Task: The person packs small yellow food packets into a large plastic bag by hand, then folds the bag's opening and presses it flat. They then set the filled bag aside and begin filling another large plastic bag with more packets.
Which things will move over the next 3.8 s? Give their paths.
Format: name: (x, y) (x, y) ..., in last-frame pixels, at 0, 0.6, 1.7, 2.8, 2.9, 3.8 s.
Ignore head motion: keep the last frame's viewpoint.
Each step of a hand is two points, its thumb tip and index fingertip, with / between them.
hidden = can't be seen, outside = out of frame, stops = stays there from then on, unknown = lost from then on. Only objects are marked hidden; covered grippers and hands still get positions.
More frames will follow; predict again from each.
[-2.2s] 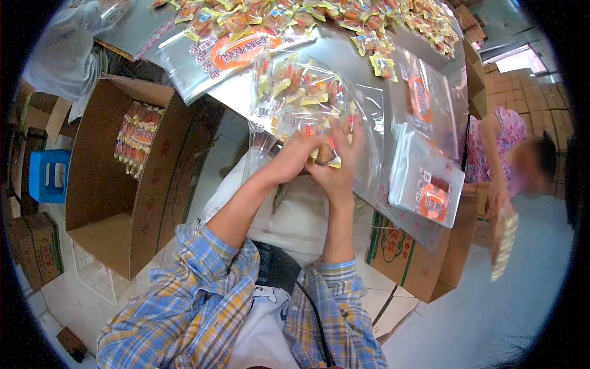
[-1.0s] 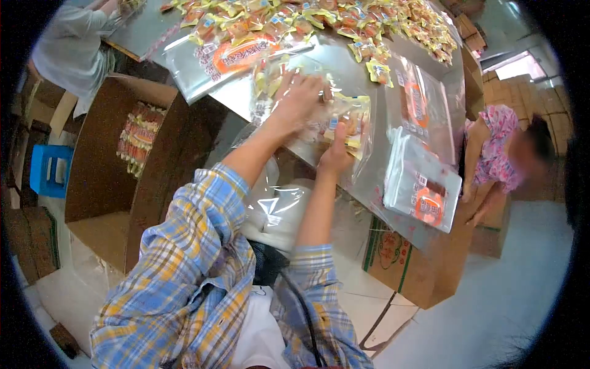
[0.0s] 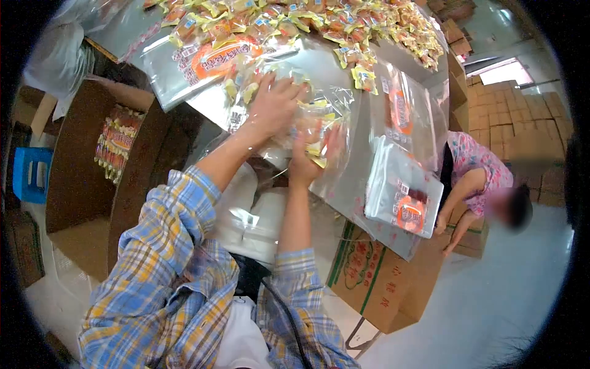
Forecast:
bunch of yellow food packets: (319, 131) (325, 120) (325, 114) (327, 116) (328, 118) (328, 112)
left hand: (296, 106)/(303, 89) (290, 114)/(297, 88) (303, 117)/(313, 94) (325, 125)/(336, 107) (326, 123)/(337, 107) (340, 137)/(352, 119)
right hand: (302, 135)/(336, 128) (299, 113)/(336, 107) (322, 126)/(345, 115) (324, 136)/(346, 125) (316, 153)/(340, 141) (321, 201)/(325, 199)

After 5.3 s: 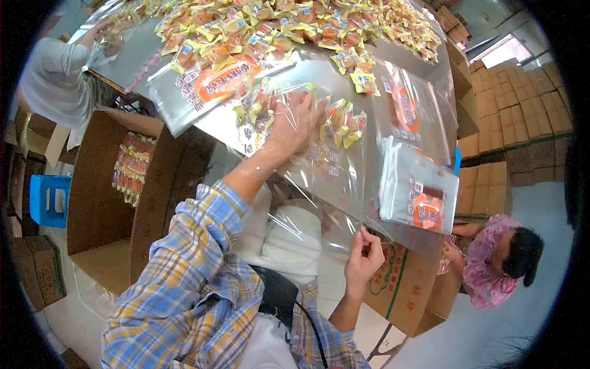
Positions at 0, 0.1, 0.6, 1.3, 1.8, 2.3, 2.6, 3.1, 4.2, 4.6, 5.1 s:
large clear plastic bag: (302, 161) (302, 159) (300, 160) (291, 150) (291, 145) (283, 153) (290, 157) (289, 160) (285, 170) (290, 168) (290, 163)
left hand: (310, 123)/(323, 100) (311, 122)/(320, 98) (308, 125)/(314, 105) (312, 125)/(319, 102) (293, 118)/(298, 93) (294, 129)/(297, 95) (302, 135)/(299, 95) (296, 131)/(298, 95) (293, 121)/(303, 95) stops
right hand: (357, 234)/(360, 231) (358, 234)/(361, 231) (282, 188)/(289, 168) (292, 203)/(301, 181) (264, 236)/(274, 205) (249, 241)/(259, 212) (287, 260)/(293, 254) (285, 250)/(287, 250) (263, 242)/(259, 242) (248, 287)/(247, 289) (299, 133)/(313, 107)

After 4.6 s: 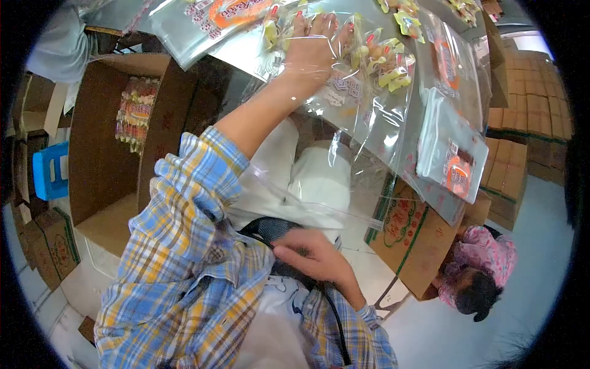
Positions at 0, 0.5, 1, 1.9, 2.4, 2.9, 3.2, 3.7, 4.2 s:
large clear plastic bag: (327, 106) (331, 100) (327, 91) (321, 90) (328, 95) (329, 91) (326, 95) (322, 91) (323, 89)
bunch of yellow food packets: (385, 62) (386, 61) (381, 53) (385, 53) (387, 55) (387, 52) (384, 54) (383, 52) (382, 48)
left hand: (332, 52)/(347, 25) (335, 50)/(347, 25) (320, 46)/(330, 25) (347, 58)/(357, 34) (353, 52)/(365, 31) (344, 51)/(347, 28) (336, 54)/(338, 24) (326, 53)/(335, 25) (327, 49)/(338, 26)
right hand: (277, 252)/(274, 252) (343, 66)/(362, 38) (349, 55)/(350, 35) (354, 57)/(375, 40) (365, 64)/(383, 47) (356, 63)/(366, 41) (346, 59)/(361, 38) (344, 53)/(354, 35) (346, 54)/(356, 33)

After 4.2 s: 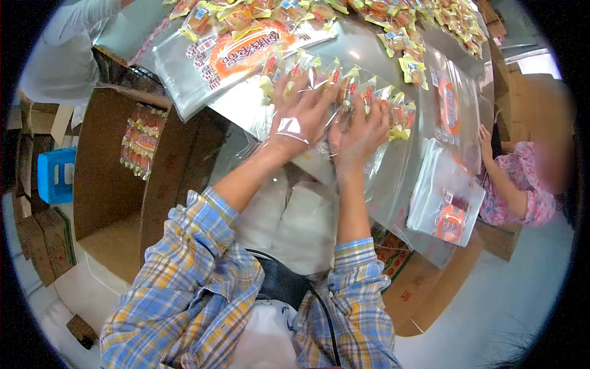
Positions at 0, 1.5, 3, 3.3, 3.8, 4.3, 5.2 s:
large clear plastic bag: (318, 152) (324, 148) (324, 150) (320, 147) (316, 145) (322, 145) (333, 149)
bunch of yellow food packets: (382, 107) (391, 114) (390, 113) (391, 108) (391, 108) (391, 108) (402, 127)
small yellow food packet: hidden hidden hidden hidden hidden (269, 15) (306, 234)
left hand: (326, 110)/(338, 87) (344, 111)/(355, 93) (349, 111)/(354, 94) (343, 113)/(355, 95) (341, 125)/(358, 98) (353, 119)/(363, 97) (381, 139)/(395, 111)
right hand: (345, 113)/(357, 92) (351, 113)/(369, 99) (351, 117)/(369, 100) (284, 217)/(280, 207) (295, 15)/outside (275, 30)/(280, 12) (299, 245)/(321, 227)

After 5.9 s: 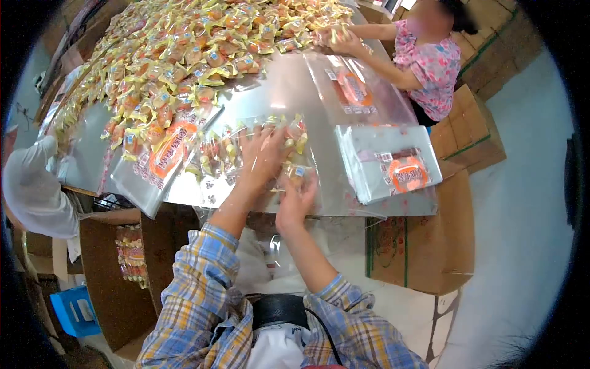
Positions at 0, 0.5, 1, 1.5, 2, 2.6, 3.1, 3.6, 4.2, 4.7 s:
large clear plastic bag: (258, 184) (253, 186) (251, 184) (248, 191) (241, 194) (241, 199) (241, 197) (243, 195) stops
bunch of yellow food packets: (286, 138) (276, 140) (272, 140) (262, 144) (254, 142) (247, 145) (245, 143) (244, 142) (243, 140) (244, 135)
small yellow food packet: (297, 177) (283, 154) (298, 154) (284, 140) (278, 138) (276, 137) (271, 136) (273, 134) (267, 131) (268, 128)
left hand: (289, 150)/(283, 128) (272, 154)/(274, 135) (275, 154)/(273, 138) (272, 152)/(262, 136) (260, 154)/(262, 131) (261, 154)/(254, 133) (254, 149)/(250, 138) (251, 147)/(247, 139) stops
right hand: (285, 178)/(312, 170) (276, 164)/(290, 140) (284, 159)/(296, 148) (281, 160)/(289, 145) (272, 160)/(283, 140) (263, 152)/(270, 128) (262, 147)/(272, 126) (260, 147)/(269, 129) (258, 142)/(260, 128) (259, 141)/(256, 128)

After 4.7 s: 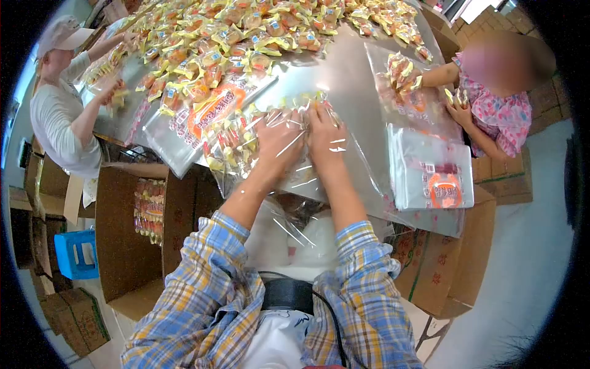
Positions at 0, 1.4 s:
left hand: (301, 129)/(297, 116) (284, 143)/(273, 120)
right hand: (312, 122)/(311, 108) (304, 129)/(298, 109)

